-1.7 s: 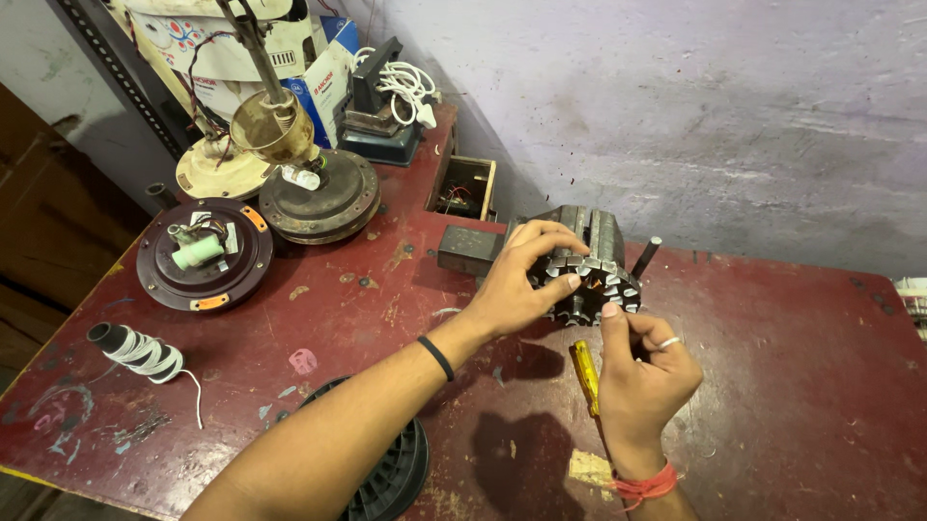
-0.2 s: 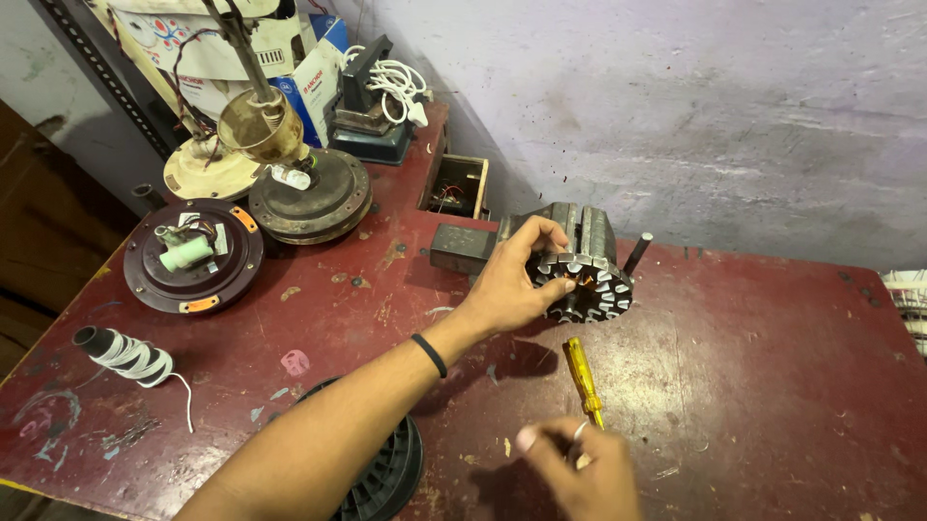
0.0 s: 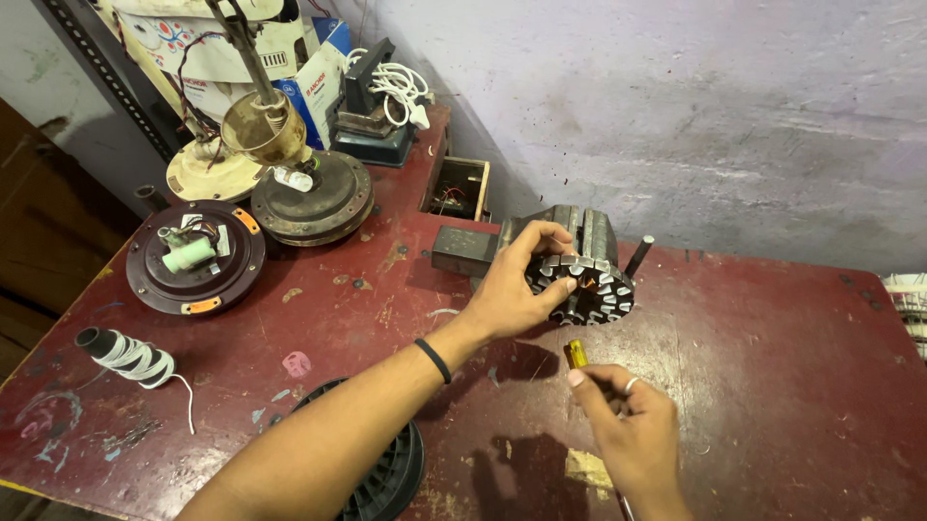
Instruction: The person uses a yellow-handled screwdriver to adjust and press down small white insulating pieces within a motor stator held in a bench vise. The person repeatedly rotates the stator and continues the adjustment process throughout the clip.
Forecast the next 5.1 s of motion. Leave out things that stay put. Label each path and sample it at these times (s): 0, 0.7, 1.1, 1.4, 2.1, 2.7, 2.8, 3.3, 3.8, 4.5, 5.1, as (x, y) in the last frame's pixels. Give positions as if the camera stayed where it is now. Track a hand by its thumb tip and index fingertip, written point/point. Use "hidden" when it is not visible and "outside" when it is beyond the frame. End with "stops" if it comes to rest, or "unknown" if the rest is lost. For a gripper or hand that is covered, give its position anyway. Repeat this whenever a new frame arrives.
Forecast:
yellow-handled screwdriver: (578, 359) (605, 406) (792, 291) (707, 184) (588, 153) (626, 217) (625, 223) (612, 234) (660, 220) (665, 231) (654, 229)
left hand: (573, 282)/(567, 241) (572, 287)/(566, 228) (567, 291)/(573, 228) (566, 290)/(570, 227) (570, 287)/(569, 253) (555, 285)/(569, 251) (548, 287)/(569, 255) (549, 283)/(568, 252) (575, 282)/(569, 256) (568, 287)/(572, 258) (566, 289)/(571, 260)
right hand: (578, 379)/(575, 376) (612, 437)/(612, 429) (731, 307)/(730, 288) (656, 244)/(684, 223) (593, 257)/(600, 240) (603, 244)/(598, 234) (596, 249)/(589, 238) (590, 241)/(583, 236) (639, 224)/(634, 222) (644, 229)/(629, 228) (636, 233)/(622, 231)

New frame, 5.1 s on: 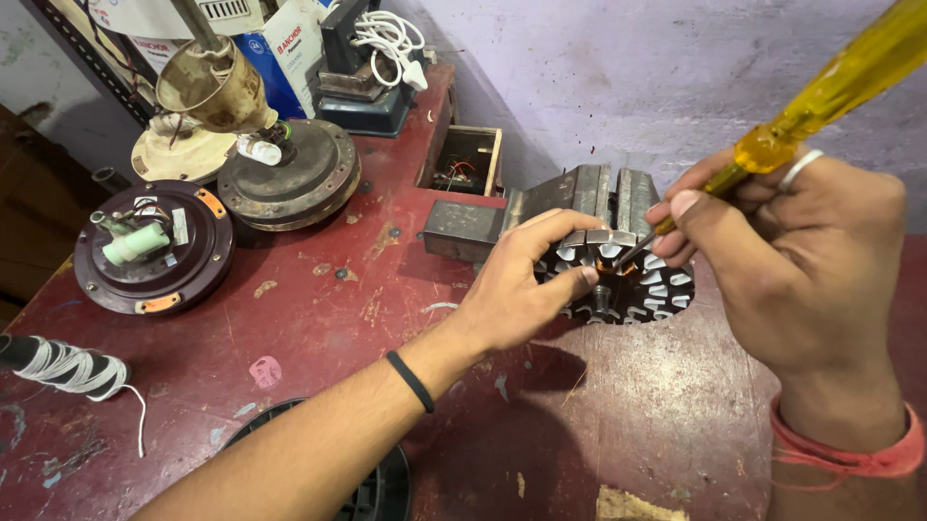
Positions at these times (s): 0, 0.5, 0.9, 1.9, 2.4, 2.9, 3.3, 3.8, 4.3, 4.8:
yellow-handled screwdriver: (775, 140) (758, 127) (743, 127) (779, 147) (779, 143) (776, 135) (698, 115) (687, 105) (676, 127) (680, 121)
left hand: (590, 275)/(598, 235) (607, 278)/(604, 236) (607, 276)/(602, 239) (610, 281)/(603, 239) (613, 277)/(603, 238) (612, 283)/(600, 240) (609, 280)/(608, 241) (606, 276)/(606, 242) (597, 279)/(608, 241) (598, 280)/(609, 243)
right hand: (701, 185)/(677, 184) (671, 170)/(671, 162) (659, 181)/(663, 170) (692, 194)/(683, 189) (694, 190)/(683, 193) (694, 184)/(685, 179) (642, 186)/(641, 169) (631, 171)/(629, 184) (623, 205)/(626, 194) (630, 199)/(631, 195)

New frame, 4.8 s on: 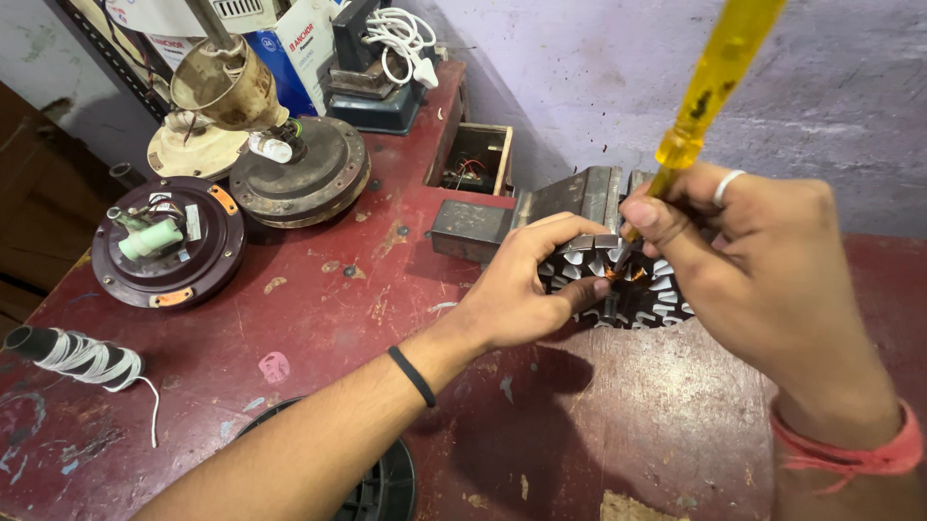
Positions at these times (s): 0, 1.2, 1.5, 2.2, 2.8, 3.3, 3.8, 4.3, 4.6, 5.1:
yellow-handled screwdriver: (690, 127) (757, 164) (724, 241) (692, 254) (686, 271) stops
left hand: (603, 287)/(615, 249) (571, 300)/(621, 282) (573, 318)/(609, 309) (611, 334)/(611, 314) (560, 328)/(599, 286) (570, 312)/(580, 266) (608, 305)/(593, 289) (598, 282)/(578, 275) stops
right hand: (636, 206)/(637, 202) (735, 225)/(773, 189) (725, 295)/(755, 237) (692, 328)/(682, 318) (643, 327)/(628, 279) (602, 332)/(600, 316) (659, 314)/(627, 295) (640, 277)/(622, 223) (633, 280)/(615, 226) (632, 271)/(621, 237)

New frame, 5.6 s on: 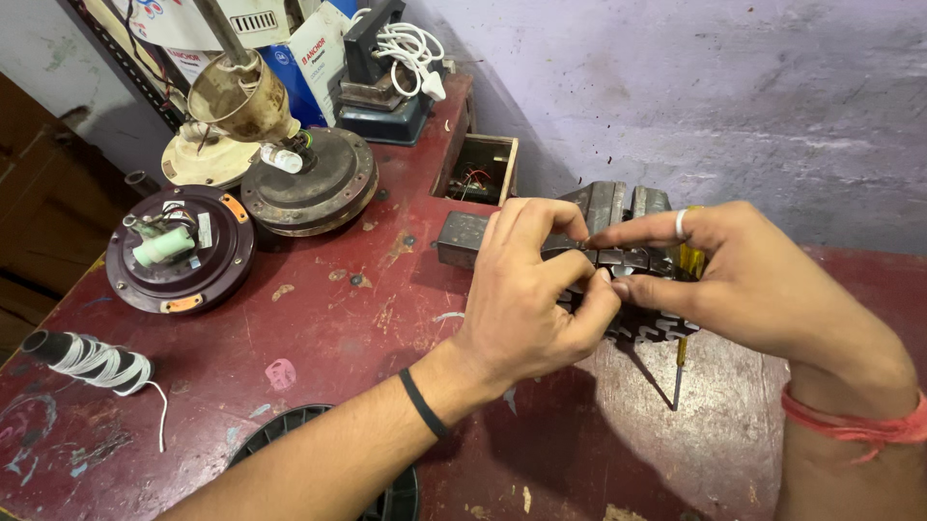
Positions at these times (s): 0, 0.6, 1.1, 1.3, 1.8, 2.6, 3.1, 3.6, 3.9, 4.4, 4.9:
left hand: (602, 282)/(579, 283) (650, 351)/(607, 356) (593, 391)/(572, 389) (635, 422)/(582, 425) (656, 502)/(586, 482) outside/(570, 503) outside/(542, 519) outside outside (614, 388)/(635, 406) outside/(587, 469)
right hand: (618, 282)/(596, 242) (638, 302)/(618, 273) (613, 315)/(626, 290) (608, 313)/(633, 301) (609, 318)/(630, 291) (639, 304)/(630, 254) (664, 308)/(647, 243) (633, 401)/(627, 374) (607, 444)/(602, 423) outside (638, 420)/(611, 399)

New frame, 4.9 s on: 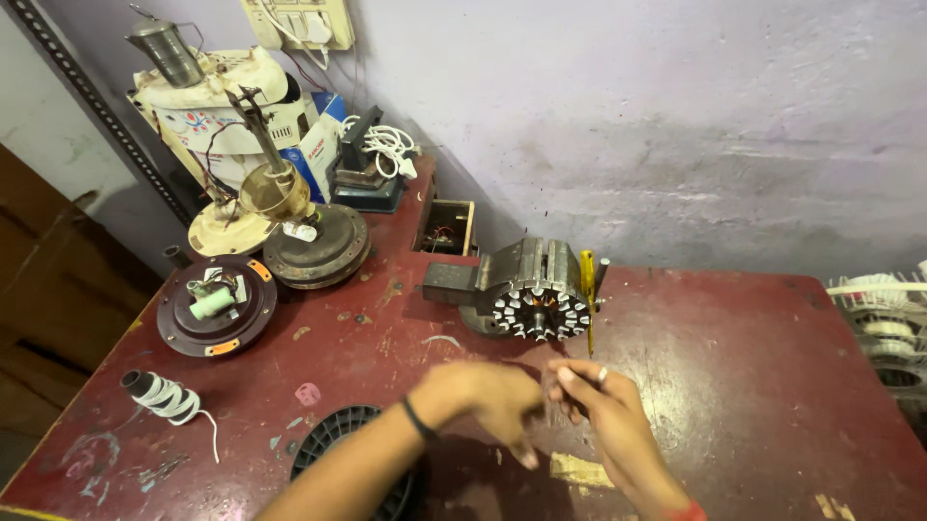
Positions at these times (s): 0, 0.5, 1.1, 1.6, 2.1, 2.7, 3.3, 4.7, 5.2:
black spool of copper wire: (355, 466) (384, 437) (351, 413) (284, 388) (299, 441) (331, 432) stops
left hand: (524, 464)/(539, 417) (392, 494)/(413, 365) (283, 430)/(327, 334) (215, 401)/(246, 331) (324, 469)/(303, 366) (501, 336)/(496, 345) (536, 367)/(551, 368) (531, 332)/(534, 312) (537, 306)/(532, 302)
right hand: (565, 377)/(550, 368) (629, 423)/(614, 424) (649, 422)/(638, 421) (650, 483)/(649, 489) (669, 484)/(664, 486) (548, 499)/(533, 495) (597, 358)/(571, 352) (548, 415)/(544, 406) (570, 307)/(567, 307)

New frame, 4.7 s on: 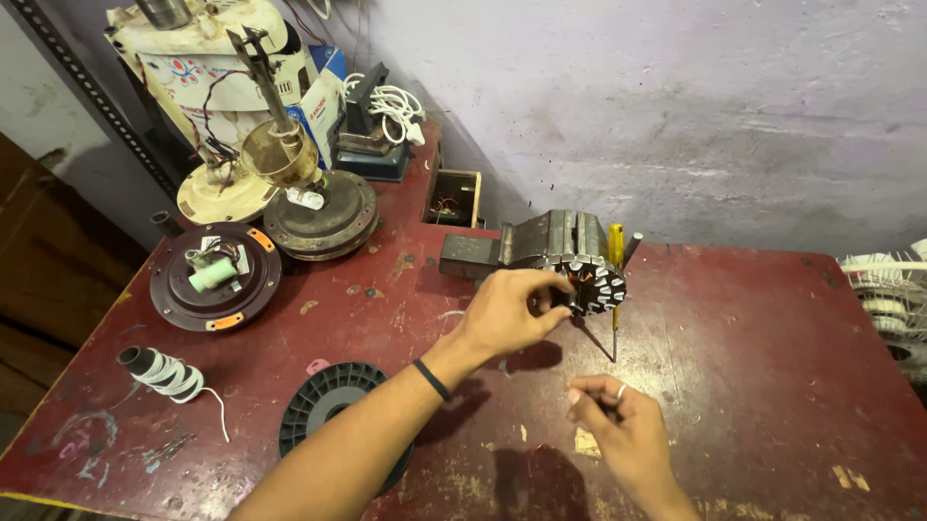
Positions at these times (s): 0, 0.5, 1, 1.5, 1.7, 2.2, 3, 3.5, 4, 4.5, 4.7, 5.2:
left hand: (565, 314)/(567, 293) (570, 287)/(563, 283) (575, 280)/(571, 247) (563, 273)/(568, 249) (556, 273)/(569, 251) (567, 271)/(570, 243) (553, 269)/(562, 223) (553, 286)/(578, 264) (577, 310)/(578, 285) (576, 291)/(562, 270) (573, 285)/(557, 261) (564, 276)/(566, 248)
right hand: (575, 397)/(569, 389) (606, 289)/(601, 289) (599, 263)/(597, 268) (606, 275)/(605, 276) (605, 287)/(604, 288) (585, 373)/(583, 372) (576, 308)/(572, 302) (582, 410)/(576, 406) (592, 466)/(589, 464) (636, 382)/(630, 393) (657, 337)/(645, 344) (652, 319)/(645, 325)

